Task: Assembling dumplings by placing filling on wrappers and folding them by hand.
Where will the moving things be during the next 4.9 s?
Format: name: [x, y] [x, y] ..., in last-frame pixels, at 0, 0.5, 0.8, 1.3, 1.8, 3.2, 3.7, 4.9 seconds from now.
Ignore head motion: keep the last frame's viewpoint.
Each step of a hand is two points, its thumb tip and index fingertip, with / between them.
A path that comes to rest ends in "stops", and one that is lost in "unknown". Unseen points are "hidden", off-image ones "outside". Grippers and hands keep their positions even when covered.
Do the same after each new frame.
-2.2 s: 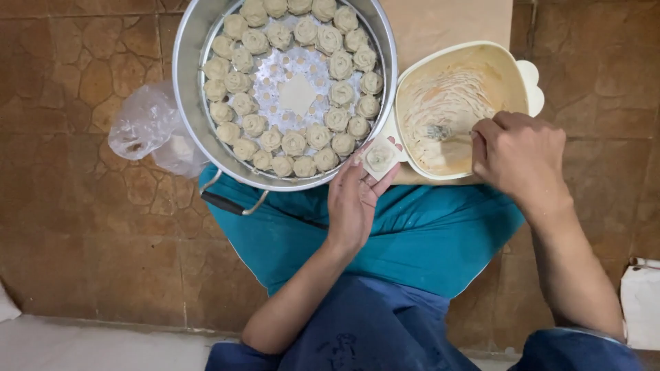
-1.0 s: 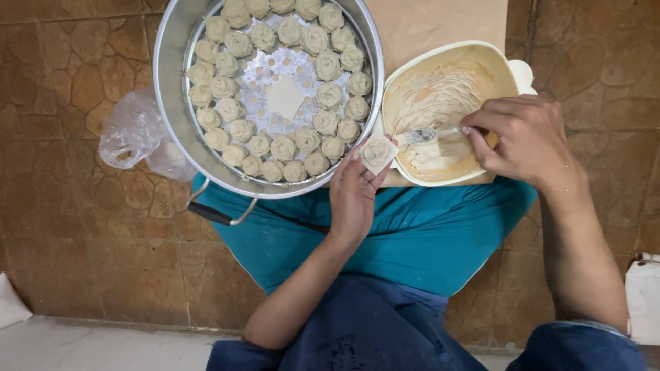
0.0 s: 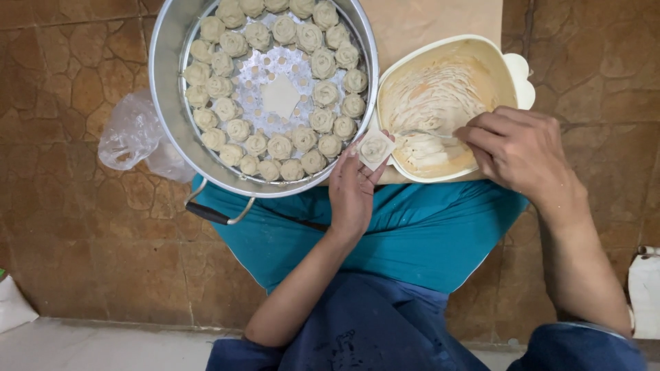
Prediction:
metal fork: [449, 137] [453, 149] [460, 130] [440, 134] [451, 150] [468, 131] [444, 112] [470, 133]
right hand: [474, 141]/[461, 133] [488, 146]/[473, 142] [486, 128]/[478, 124] [469, 140]/[457, 132] [481, 157]/[467, 143] [486, 126]/[480, 123] [462, 112]/[463, 111] [498, 126]/[493, 122]

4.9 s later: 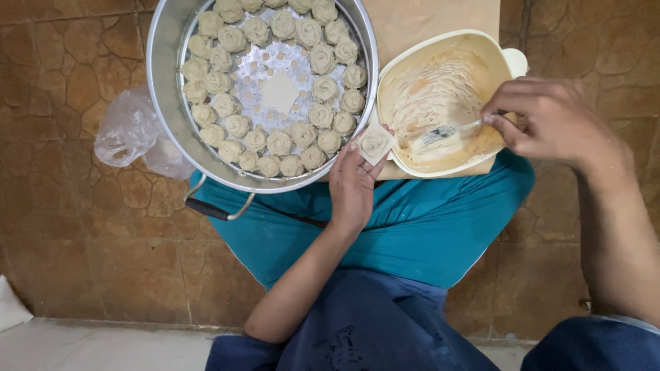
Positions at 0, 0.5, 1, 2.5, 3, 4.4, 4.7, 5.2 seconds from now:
metal fork: [469, 126] [496, 139] [476, 145] [504, 145] [504, 161] [513, 161] [518, 167] [521, 162]
square dumpling wrapper with filling: [374, 143] [391, 149] [403, 160] [401, 160] [401, 159] [412, 165] stops
left hand: [354, 146]/[370, 126] [367, 152]/[388, 132] [378, 160]/[403, 141] [373, 166]/[397, 139] [377, 167]/[396, 132] [385, 161]/[420, 146] [384, 172]/[423, 152] [387, 173]/[417, 156]
right hand: [496, 118]/[491, 114] [532, 142]/[523, 135] [528, 150]/[486, 141] [546, 142]/[537, 144] [556, 161]/[522, 153] [566, 155]/[543, 157] [583, 177]/[552, 165] [590, 165]/[553, 156]

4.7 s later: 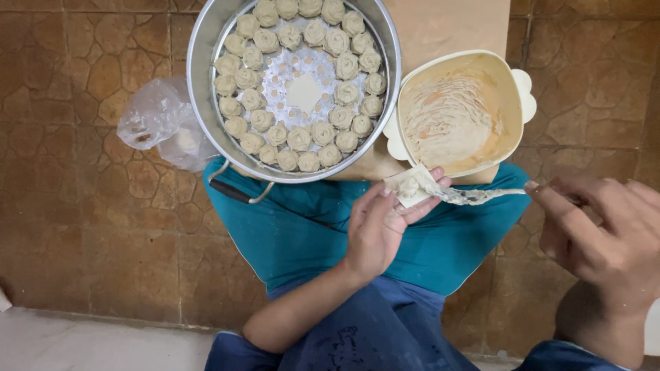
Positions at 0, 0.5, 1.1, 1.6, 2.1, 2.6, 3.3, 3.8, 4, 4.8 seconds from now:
square dumpling wrapper with filling: [411, 187] [414, 186] [414, 188] [417, 197] [414, 191] [415, 196] [418, 201] [410, 191] [416, 195] [422, 194]
left hand: [389, 187]/[425, 172] [390, 189]/[418, 176] [386, 184]/[418, 173] [389, 199]/[420, 186] [391, 187]/[413, 199] [388, 194]/[422, 185] [386, 213]/[427, 190] [386, 191]/[418, 177] [387, 206]/[419, 183] [393, 189]/[424, 178]
right hand: [564, 204]/[537, 191] [570, 194]/[538, 183] [552, 205]/[525, 196] [566, 197]/[554, 195] [540, 199]/[533, 180] [542, 205]/[541, 203] [559, 211]/[522, 184] [568, 217]/[528, 192] [571, 215]/[535, 191] [575, 203]/[531, 181]

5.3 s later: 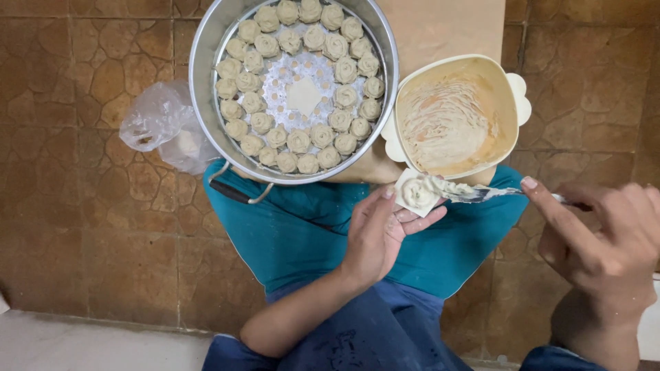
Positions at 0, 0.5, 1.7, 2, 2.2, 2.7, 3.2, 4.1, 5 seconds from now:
metal fork: [514, 192] [522, 191] [522, 191] [520, 193] [516, 190] [516, 192] [516, 195] [517, 204] [528, 176]
square dumpling wrapper with filling: [419, 193] [417, 192] [414, 188] [417, 189] [415, 186] [418, 192] [414, 189] [411, 190] [402, 179]
left hand: [389, 188]/[421, 177] [387, 195]/[422, 176] [389, 185]/[423, 165] [387, 194]/[425, 165] [391, 184]/[422, 166] [389, 185]/[420, 177] [392, 181]/[417, 177] [386, 181]/[416, 167] [372, 171]/[404, 157]
right hand: [566, 220]/[528, 185] [578, 216]/[537, 185] [578, 213]/[538, 187] [572, 212]/[531, 186] [570, 213]/[533, 186] [570, 211]/[529, 183] [569, 219]/[529, 188] [571, 226]/[527, 195] [577, 196]/[560, 186]

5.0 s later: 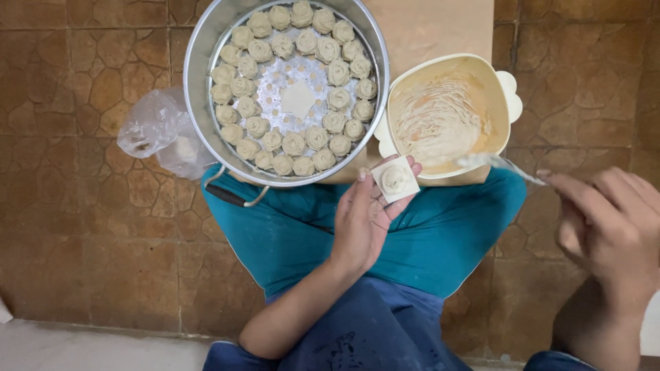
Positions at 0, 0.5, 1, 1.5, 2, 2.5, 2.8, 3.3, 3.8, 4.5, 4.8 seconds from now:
metal fork: [521, 173] [486, 153] [453, 163] [453, 154] [488, 155] [467, 178] [476, 177] [474, 173] [483, 174] [482, 181] [478, 183]
square dumpling wrapper with filling: [395, 179] [381, 175] [381, 174] [384, 175] [389, 173] [399, 180] [399, 180] [400, 184] [398, 183] [393, 183] [393, 181]
left hand: [365, 172]/[397, 158] [356, 169]/[381, 155] [364, 170]/[384, 156] [366, 171]/[385, 157] [372, 171]/[390, 156] [380, 177]/[401, 161] [379, 177]/[403, 161] [378, 181]/[399, 165] [377, 179]/[399, 163] [371, 182]/[392, 161] [367, 183]/[393, 159]
right hand: [569, 192]/[552, 183] [505, 152]/[511, 163] [463, 159]/[467, 159] [469, 150]/[468, 148] [513, 161]/[512, 156] [510, 188]/[474, 174] [520, 187]/[486, 174] [523, 181]/[485, 169] [538, 180]/[505, 165] [540, 187]/[500, 169] [526, 189]/[506, 179]

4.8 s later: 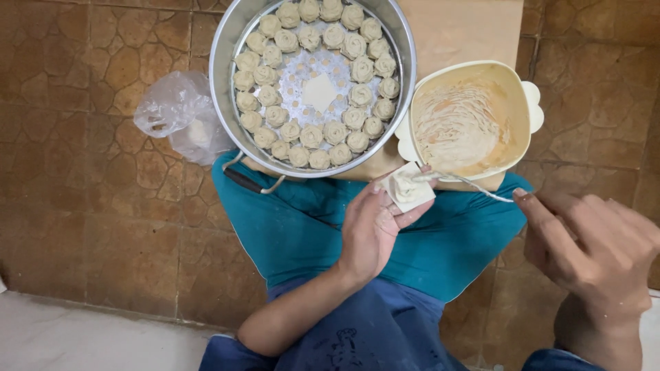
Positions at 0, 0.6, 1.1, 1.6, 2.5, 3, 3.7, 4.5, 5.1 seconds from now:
metal fork: [492, 195] [504, 191] [512, 190] [509, 204] [512, 207] [506, 208] [517, 197] [522, 198] [526, 194]
square dumpling wrapper with filling: [407, 187] [415, 186] [418, 182] [418, 187] [420, 191] [420, 193] [416, 190] [417, 189] [425, 195]
left hand: [382, 186]/[410, 165] [390, 187]/[417, 176] [396, 193]/[423, 180] [394, 197]/[424, 182] [394, 192]/[429, 183] [397, 197]/[428, 180] [392, 194]/[423, 182] [395, 203]/[422, 179] [401, 188]/[429, 183]
right hand: [540, 204]/[521, 193] [561, 206]/[526, 187] [564, 200]/[532, 190] [569, 219]/[530, 191] [557, 218]/[551, 215] [557, 214]/[515, 196] [571, 217]/[531, 194] [574, 221]/[542, 196] [578, 208]/[545, 191]

